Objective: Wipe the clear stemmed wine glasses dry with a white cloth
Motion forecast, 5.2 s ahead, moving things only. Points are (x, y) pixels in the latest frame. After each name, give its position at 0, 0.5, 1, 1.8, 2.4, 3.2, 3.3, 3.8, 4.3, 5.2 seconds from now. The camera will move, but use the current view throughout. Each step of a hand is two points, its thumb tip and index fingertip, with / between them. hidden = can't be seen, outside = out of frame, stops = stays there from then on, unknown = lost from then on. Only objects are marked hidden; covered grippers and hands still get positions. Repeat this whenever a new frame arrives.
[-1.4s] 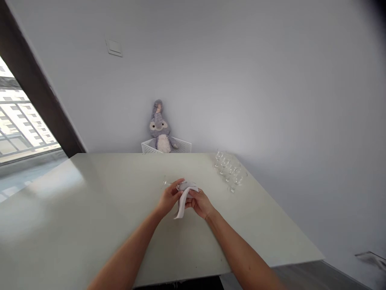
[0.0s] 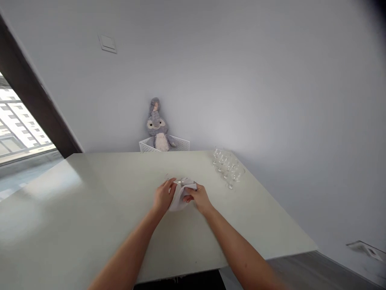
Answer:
white cloth: (181, 196) (186, 195) (187, 181) (192, 187) (184, 185) (184, 185) (182, 186) (183, 194) (182, 197) (180, 203)
clear stemmed wine glass: (183, 184) (183, 186) (179, 178) (186, 186) (189, 179) (178, 183) (174, 183) (177, 180) (165, 178) (162, 176)
left hand: (178, 184)/(178, 179) (177, 190)/(178, 183) (169, 186)/(169, 185) (183, 191)/(183, 183) (186, 195)/(187, 190) (176, 182)/(174, 180) (172, 180)/(171, 179) (180, 188)/(176, 176) (165, 178)/(163, 172) (170, 183)/(158, 171)
right hand: (186, 188)/(184, 187) (188, 195)/(186, 195) (184, 197)/(180, 185) (198, 177)/(195, 179) (186, 187)/(186, 184) (176, 198)/(179, 182) (172, 202)/(174, 185) (182, 195)/(181, 191) unknown

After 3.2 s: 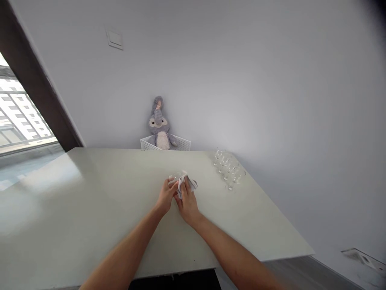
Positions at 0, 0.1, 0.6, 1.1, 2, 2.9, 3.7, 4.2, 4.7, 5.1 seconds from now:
white cloth: (185, 184) (183, 185) (184, 193) (182, 196) (180, 201) (189, 205) (189, 204) (195, 206) (202, 218) (207, 205)
clear stemmed wine glass: (180, 182) (175, 181) (179, 179) (167, 176) (164, 174) (209, 188) (240, 189) stops
left hand: (178, 181)/(175, 179) (174, 179)/(172, 178) (181, 187)/(177, 175) (167, 176)/(164, 171) (172, 181)/(160, 170) (186, 203)/(191, 196) (189, 200)/(191, 194) (195, 197)/(197, 189) (196, 228)/(198, 213) (185, 191)/(194, 188)
right hand: (177, 196)/(180, 181) (173, 201)/(175, 184) (183, 194)/(182, 190) unknown

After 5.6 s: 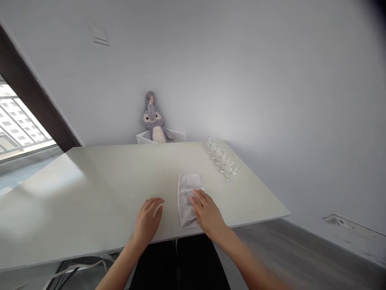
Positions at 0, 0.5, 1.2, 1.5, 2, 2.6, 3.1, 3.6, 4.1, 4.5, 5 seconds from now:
white cloth: (189, 198) (191, 197) (186, 202) (186, 204) (184, 205) (193, 206) (186, 206) (186, 202) (185, 199) (186, 201) (187, 206)
left hand: (160, 205)/(164, 198) (186, 214)/(191, 213) (166, 224)/(170, 224) (166, 224)/(169, 222) (163, 223)/(166, 222) (164, 225)/(168, 228) (170, 227)/(177, 217) (177, 227)/(179, 230) (170, 218)/(170, 224) (173, 222)/(173, 227) (175, 235)/(181, 232)
right hand: (198, 208)/(191, 200) (206, 215)/(201, 206) (191, 231)/(188, 220) (196, 187)/(192, 188) (186, 176)/(188, 177) (196, 167)/(198, 170) (196, 177)/(194, 178) (208, 190)/(202, 191) (206, 185)/(203, 185) (208, 194)/(203, 186) (215, 191)/(208, 185)

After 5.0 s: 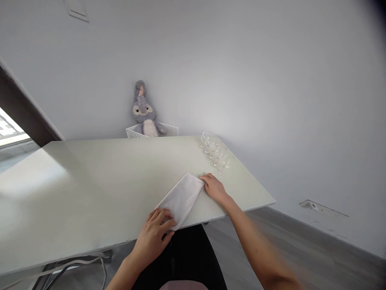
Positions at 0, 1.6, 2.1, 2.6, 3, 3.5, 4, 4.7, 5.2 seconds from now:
white cloth: (181, 200) (172, 152) (117, 166) (88, 222) (165, 189) (203, 197) (199, 196) (192, 202) (192, 202)
clear stemmed wine glass: (221, 164) (221, 164) (221, 164) (221, 164) (221, 164) (221, 164) (221, 166) (199, 162) (193, 160)
clear stemmed wine glass: (227, 161) (227, 161) (227, 161) (227, 161) (227, 161) (227, 161) (227, 161) (219, 157) (208, 152)
right hand: (208, 184)/(201, 179) (165, 150)/(171, 146) (105, 167)/(115, 156) (67, 238)/(65, 219) (156, 197)/(152, 182) (218, 180)/(215, 176) (220, 172)/(220, 170) (219, 169)/(219, 162) (204, 164)/(204, 158)

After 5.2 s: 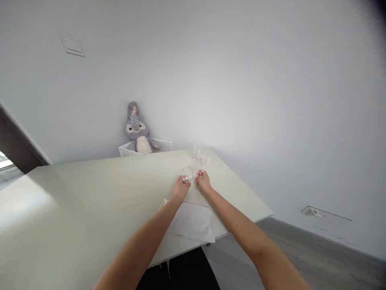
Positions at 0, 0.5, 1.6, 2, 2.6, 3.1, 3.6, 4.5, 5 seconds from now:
clear stemmed wine glass: (187, 175) (115, 186) (69, 190) stops
clear stemmed wine glass: (201, 166) (171, 169) (85, 190) stops
clear stemmed wine glass: (205, 168) (205, 168) (158, 172) (127, 185) (79, 203) (82, 201) stops
clear stemmed wine glass: (206, 160) (206, 160) (205, 163) (190, 167) (172, 172) (123, 195) (91, 211) (71, 219) (66, 210)
clear stemmed wine glass: (198, 159) (198, 159) (198, 159) (198, 159) (198, 159) (200, 160) (191, 163) (133, 206) (80, 227)
left hand: (190, 183)/(186, 177) (123, 187)/(117, 184) (162, 180)/(160, 178) unknown
right hand: (198, 179)/(198, 172) (169, 183)/(168, 176) (207, 166)/(208, 164) (188, 172)/(189, 172) (170, 183)/(169, 181) (199, 166)/(205, 160) (188, 168)/(189, 166) (151, 198)/(147, 188) (196, 163)/(202, 157)

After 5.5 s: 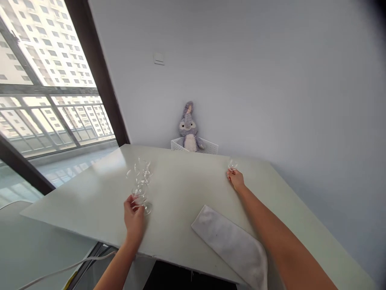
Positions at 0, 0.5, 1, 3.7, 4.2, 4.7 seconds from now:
white cloth: (232, 244) (232, 244) (232, 244) (202, 163) (250, 167) (279, 196)
clear stemmed wine glass: (142, 200) (135, 190) (127, 192) (120, 188) stops
clear stemmed wine glass: (232, 168) (186, 183) (145, 198) (111, 202) stops
left hand: (142, 204)/(135, 195) (140, 197)/(138, 193) (125, 202)/(119, 197) unknown
right hand: (227, 172)/(228, 169) (184, 195)/(182, 191) (147, 213)/(141, 208) (200, 166)/(201, 162) (248, 169)/(249, 166) (276, 199)/(277, 193)

